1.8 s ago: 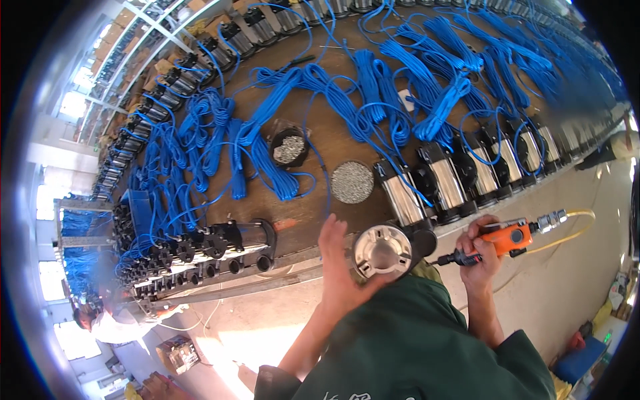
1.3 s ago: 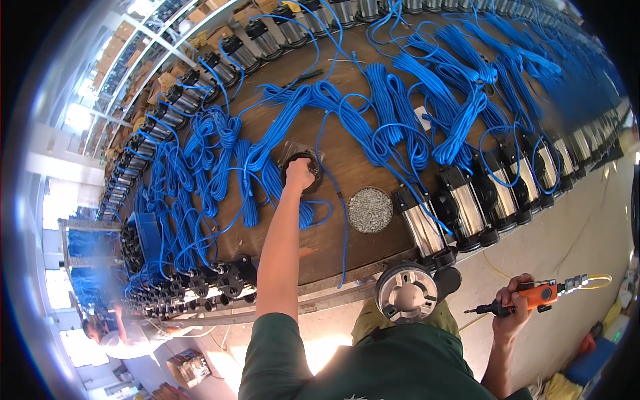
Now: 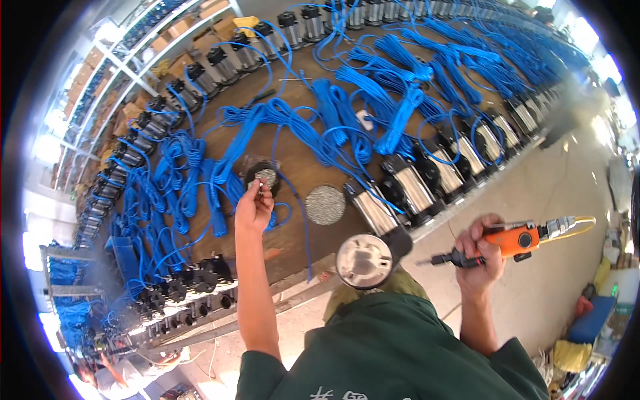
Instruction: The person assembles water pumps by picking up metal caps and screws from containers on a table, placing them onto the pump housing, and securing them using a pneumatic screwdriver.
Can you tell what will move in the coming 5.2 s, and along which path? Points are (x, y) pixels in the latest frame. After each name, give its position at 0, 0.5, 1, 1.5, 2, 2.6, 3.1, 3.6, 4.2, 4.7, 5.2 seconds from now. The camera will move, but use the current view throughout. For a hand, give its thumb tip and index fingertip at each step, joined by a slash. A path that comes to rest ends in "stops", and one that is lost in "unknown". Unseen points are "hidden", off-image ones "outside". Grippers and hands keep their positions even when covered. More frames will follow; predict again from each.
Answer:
orange pneumatic screwdriver: (508, 242) (480, 244) (463, 248) (409, 212) (390, 214) (379, 219) (419, 243) (423, 249) (416, 244) (418, 254) (411, 260)
handful of long screws: (262, 184) (362, 251) (356, 244) (353, 241) hidden hidden hidden (352, 277) (357, 277) (355, 288) (361, 282)
left hand: (257, 181)/(264, 181) (349, 243)/(362, 245) (346, 238)/(354, 247) (349, 236)/(352, 238) (380, 273)/(337, 248) (380, 272)/(338, 249) (315, 283)/(320, 271) (339, 281)/(341, 283) (359, 283)/(355, 282) (365, 289)/(348, 290) (368, 285)/(355, 281)
right hand: (485, 244)/(487, 220) (451, 248)/(458, 215) (426, 250)/(439, 217) (372, 226)/(368, 202) (354, 233)/(347, 211) (346, 235)/(341, 220) (379, 253)/(377, 225) (389, 263)/(385, 235) (390, 263)/(382, 236) (395, 269)/(387, 246) (379, 281)/(374, 256)

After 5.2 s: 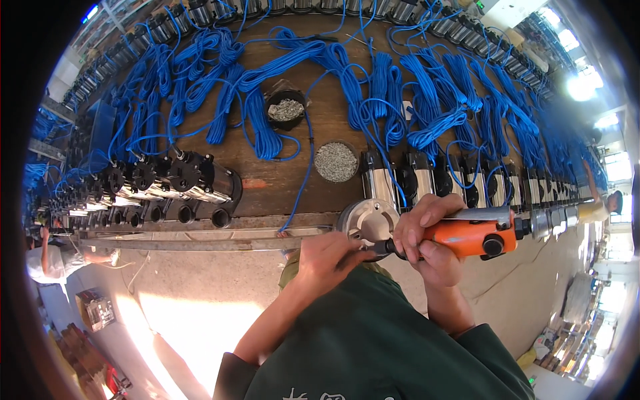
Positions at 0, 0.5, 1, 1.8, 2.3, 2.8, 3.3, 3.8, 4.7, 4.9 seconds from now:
orange pneumatic screwdriver: (466, 236) (428, 234) (413, 234) (495, 231) (489, 244) (459, 259) (499, 251) (452, 193) (455, 201) (455, 201)
steel and black water pump: (370, 228) (366, 227) (364, 228) (377, 227) (377, 227) (383, 230) (391, 228) (396, 227) (313, 237) (285, 238)
round metal cap: (372, 226) (370, 224) (368, 225) (377, 225) (377, 225) (383, 229) (382, 229) (377, 228) (292, 251) (260, 265)
handful of long screws: (364, 248) (357, 239) (332, 236) (365, 230) hidden hidden hidden hidden hidden hidden
left hand: (368, 255)/(360, 244) (365, 250)/(356, 230) (355, 244)/(341, 221) (354, 219)/(364, 225) (395, 258)/(398, 242) (388, 251)/(387, 199) (386, 249)/(385, 200) (388, 246)/(386, 202) (314, 261)/(283, 226) (280, 284)/(259, 244)
right hand: (421, 246)/(430, 218) (384, 239)/(388, 216) (373, 238)/(374, 215) (459, 231)/(466, 202) (454, 243)/(465, 223) (420, 253)/(425, 240) (463, 243)/(466, 214) (448, 179)/(447, 184) (345, 218)/(319, 227) (334, 213)/(321, 214)

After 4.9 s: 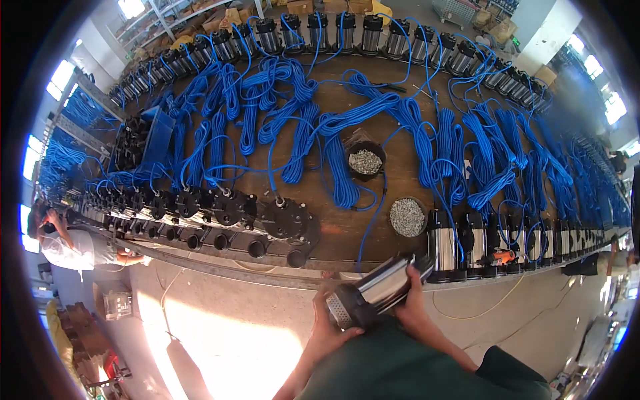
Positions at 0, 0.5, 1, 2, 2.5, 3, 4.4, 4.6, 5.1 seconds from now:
steel and black water pump: (375, 291) (347, 235) (339, 232) stops
steel and black water pump: (443, 246) (443, 246) (444, 250) (450, 245) (466, 286) (475, 287) (492, 281) stops
round black pump cover: hidden hidden hidden hidden hidden hidden (473, 233) (483, 272) (487, 281)
left hand: (360, 328)/(342, 292) (352, 259)/(347, 261) (336, 274)/(335, 281) (410, 271)/(409, 272) (414, 239)/(426, 244) (415, 263)/(420, 271) (469, 226)/(478, 218) (488, 293)/(482, 257) (485, 301)/(493, 263)
right hand: (409, 268)/(394, 266) (338, 255)/(362, 210) (431, 241)/(440, 230) (445, 292)/(449, 268) (505, 295)/(499, 285) (503, 272)/(492, 271) (502, 263)/(497, 264) (498, 260)/(494, 261) (494, 254)/(491, 254)

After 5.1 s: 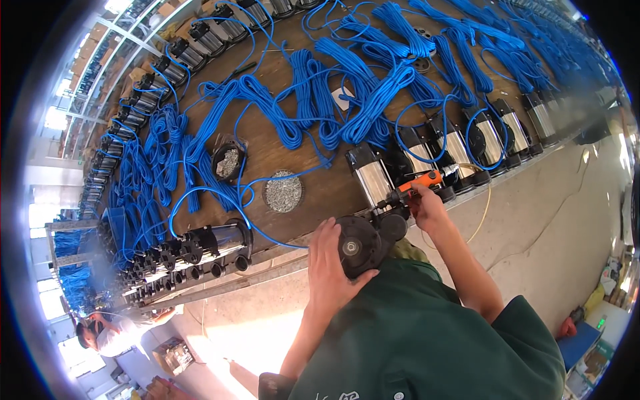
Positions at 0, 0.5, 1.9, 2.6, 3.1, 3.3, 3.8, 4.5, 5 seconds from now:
orange pneumatic screwdriver: (419, 183) (419, 183) (521, 218) (502, 222) (498, 220) (498, 223) (497, 227) (491, 239) (441, 242)
handful of small screws: hidden hidden (283, 196) (281, 196) (279, 194) (278, 193) (278, 196) (315, 223) (329, 245)
left hand: (372, 269)/(339, 225) (374, 270)/(337, 224) (272, 194)/(279, 192) (271, 194)/(277, 192) (281, 191)/(278, 186) (277, 186)/(277, 187) (273, 190)/(276, 190) (309, 220)/(317, 214) (315, 238)/(331, 243)
right hand: (415, 184)/(411, 185) (413, 184)/(412, 185) (517, 197)/(513, 172) (494, 205)/(489, 182) (490, 207)/(483, 184) (490, 212)/(484, 188) (486, 215)/(484, 189) (462, 229)/(464, 183) (396, 238)/(397, 192)

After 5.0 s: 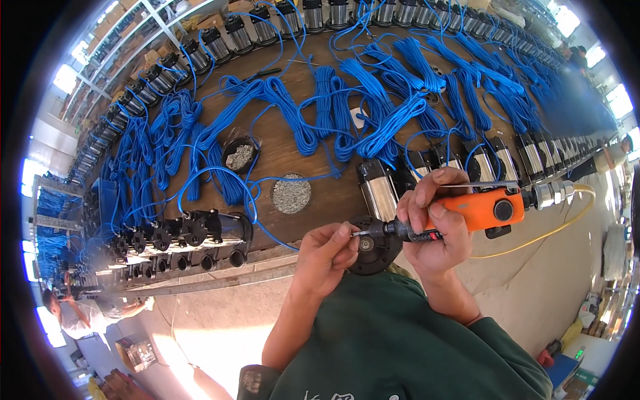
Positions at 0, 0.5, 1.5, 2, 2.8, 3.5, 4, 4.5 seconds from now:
orange pneumatic screwdriver: (473, 212) (444, 196) (409, 201) (443, 237) (438, 247) (410, 267) (397, 282) (399, 282)
handful of small screws: (355, 233) hidden hidden (327, 252) (355, 276) (363, 263) hidden hidden
left hand: (343, 225)/(356, 232) (369, 195)/(368, 212) (371, 271)/(343, 223) (322, 257)/(330, 253) (356, 282)/(351, 275) (365, 271)/(359, 262) stops
right hand: (440, 208)/(442, 173) (403, 196)/(410, 174) (371, 209)/(370, 186) (398, 242)/(406, 210) (402, 259)/(404, 228) (373, 274)/(372, 259) (367, 284)/(359, 271) (366, 284)/(357, 274)

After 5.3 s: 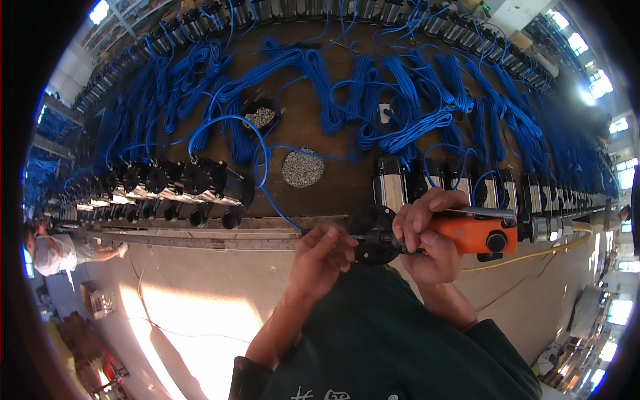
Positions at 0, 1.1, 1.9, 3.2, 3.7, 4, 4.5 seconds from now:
orange pneumatic screwdriver: (469, 233) (474, 222) (414, 201) (493, 223) (456, 271) (446, 275) (447, 253)
handful of small screws: (353, 238) (366, 228) hidden (373, 232) hidden hidden hidden
left hand: (329, 228)/(339, 230) (359, 223)/(362, 225) (363, 222)/(362, 203) (367, 231)/(370, 229) (389, 264)/(391, 253) (386, 266)/(382, 259) (306, 225)/(315, 224)
right hand: (429, 236)/(435, 203) (434, 218)/(441, 192) (375, 206)/(381, 187) (457, 227)/(464, 197) (421, 266)/(429, 250) (412, 268)/(416, 254) (412, 252)/(416, 232)

